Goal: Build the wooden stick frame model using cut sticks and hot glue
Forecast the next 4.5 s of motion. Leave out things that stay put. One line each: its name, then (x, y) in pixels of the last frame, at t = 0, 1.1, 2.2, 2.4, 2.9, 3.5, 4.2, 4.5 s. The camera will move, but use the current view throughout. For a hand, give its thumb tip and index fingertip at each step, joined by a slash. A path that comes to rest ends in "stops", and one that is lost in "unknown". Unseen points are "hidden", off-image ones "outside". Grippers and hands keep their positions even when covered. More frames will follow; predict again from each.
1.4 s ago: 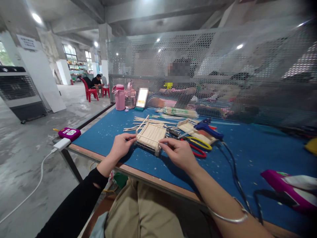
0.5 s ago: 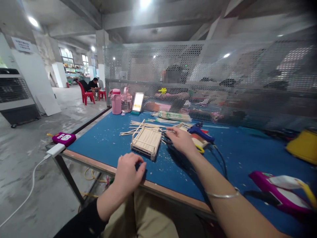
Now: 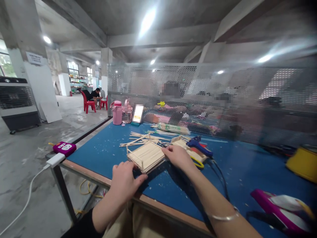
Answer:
left hand: (144, 175)/(138, 171) (149, 174)/(145, 163) (147, 175)/(142, 168) (144, 171)/(141, 161) (141, 162)/(140, 157) (142, 164)/(142, 156) (132, 140)/(132, 138) (134, 139)/(133, 138)
right hand: (163, 148)/(166, 158) (167, 169)/(163, 165) (141, 167)/(137, 160) (153, 162)/(152, 155) (155, 175)/(152, 171) (150, 178)/(147, 177) stops

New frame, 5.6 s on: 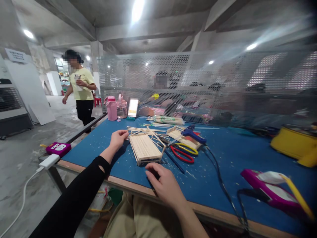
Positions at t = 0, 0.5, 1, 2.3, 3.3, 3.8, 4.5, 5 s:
left hand: (131, 133)/(129, 133) (133, 133)/(132, 133) (131, 134)/(131, 133) (138, 153)/(138, 151) (139, 156)/(140, 152) (139, 156)/(138, 146) (138, 157)/(133, 143) (138, 159)/(139, 156)
right hand: (148, 171)/(145, 172) (147, 171)/(145, 172) (148, 171)/(144, 171) (147, 171)/(144, 171) (148, 171)/(145, 172) (175, 147)/(175, 149) (140, 153)/(138, 156) (140, 153)/(138, 155)

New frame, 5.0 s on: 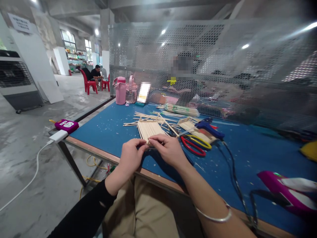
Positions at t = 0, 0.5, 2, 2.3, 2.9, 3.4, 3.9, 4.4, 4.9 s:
blue hot glue gun: (209, 128) (209, 128) (209, 128) (209, 128) (210, 124) (248, 110) (181, 140) stops
left hand: (146, 145)/(148, 143) (147, 144)/(149, 144) (147, 146)/(148, 141) (148, 143)/(150, 144) (144, 144)/(147, 144) (148, 147)/(151, 148) (141, 141)/(144, 142) (136, 131)/(135, 140) (137, 132)/(141, 136)
right hand: (150, 140)/(147, 142) (150, 140)/(148, 143) (154, 142)/(146, 140) (168, 137)/(162, 131) (207, 128)/(209, 127) (239, 112)/(231, 114) (185, 146)/(179, 150) (184, 146)/(180, 152) (183, 147)/(182, 154)

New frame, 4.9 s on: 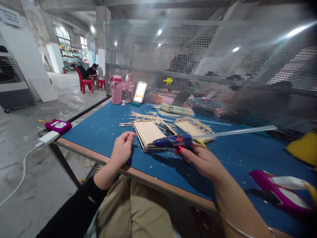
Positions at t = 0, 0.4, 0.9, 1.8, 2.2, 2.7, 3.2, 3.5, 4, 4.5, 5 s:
blue hot glue gun: (176, 142) (176, 142) (176, 142) (183, 140) (181, 142) (180, 141) (180, 141) (180, 141) (180, 141) (217, 120) (204, 125)
left hand: (133, 132)/(137, 137) (132, 132)/(133, 135) (135, 135)/(137, 136) (143, 138)/(142, 138) (142, 136)/(143, 137) (145, 137)/(144, 141) (144, 136)/(144, 140) (144, 136)/(144, 141) (144, 136)/(143, 141) (143, 137)/(143, 140) (141, 138)/(143, 138)
right hand: (179, 148)/(178, 155) (178, 148)/(181, 158) (179, 148)/(183, 158) (185, 147)/(178, 152) (184, 149)/(176, 153) (182, 148)/(177, 153) (183, 148)/(178, 155) (181, 148)/(178, 155) (182, 148)/(178, 154) (209, 123)/(205, 128) (201, 127)/(202, 123)

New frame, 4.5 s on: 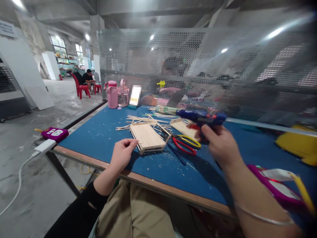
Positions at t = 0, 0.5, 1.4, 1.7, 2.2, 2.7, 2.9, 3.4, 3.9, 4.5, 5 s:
blue hot glue gun: (204, 119) (196, 124) (196, 127) stops
short cut wooden stick: (139, 142) (136, 140) (145, 139) (144, 140) (146, 140) (146, 142) (146, 143) (145, 144) (144, 146) stops
left hand: (138, 139)/(138, 142) (136, 141)/(138, 141) (145, 140)/(148, 143) (144, 139)/(146, 141) (143, 140)/(145, 144) (144, 143)/(146, 143) (144, 143)/(147, 143) (143, 143)/(145, 131) (142, 152)/(139, 150) (142, 150)/(140, 149) (141, 150)/(140, 149)
right hand: (198, 122)/(196, 128) (193, 126)/(194, 122) (147, 137)/(144, 139) (147, 139)/(144, 141) (148, 139)/(146, 141) (149, 142)/(142, 141) (147, 144)/(142, 143) (144, 143)/(141, 143) (145, 141)/(143, 143) (145, 141)/(142, 144) (143, 142)/(140, 145)

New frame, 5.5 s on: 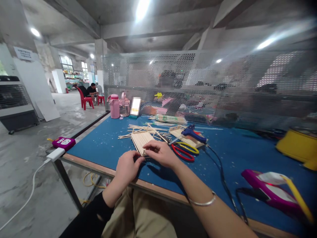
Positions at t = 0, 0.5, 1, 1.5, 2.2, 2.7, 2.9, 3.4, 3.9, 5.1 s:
wooden stick frame model: (145, 143) (145, 143) (145, 143) (148, 144) (151, 144) (148, 142) (148, 142) (148, 142) (147, 141) (149, 144)
short cut wooden stick: (144, 153) (143, 153) (143, 153) (143, 153) (139, 149) stops
left hand: (142, 157)/(141, 157) (142, 157)/(141, 157) (141, 157)/(141, 157) (143, 159)/(139, 152) (138, 154)/(137, 147) (137, 154)/(138, 149) (138, 153)/(138, 151) stops
right hand: (146, 151)/(142, 149) (143, 151)/(142, 153) (143, 151)/(142, 153) (170, 130)/(165, 135) (164, 140)/(159, 136) (148, 148)/(140, 142) (146, 144)/(140, 142) (140, 145)/(138, 147) (140, 145)/(139, 149) unknown

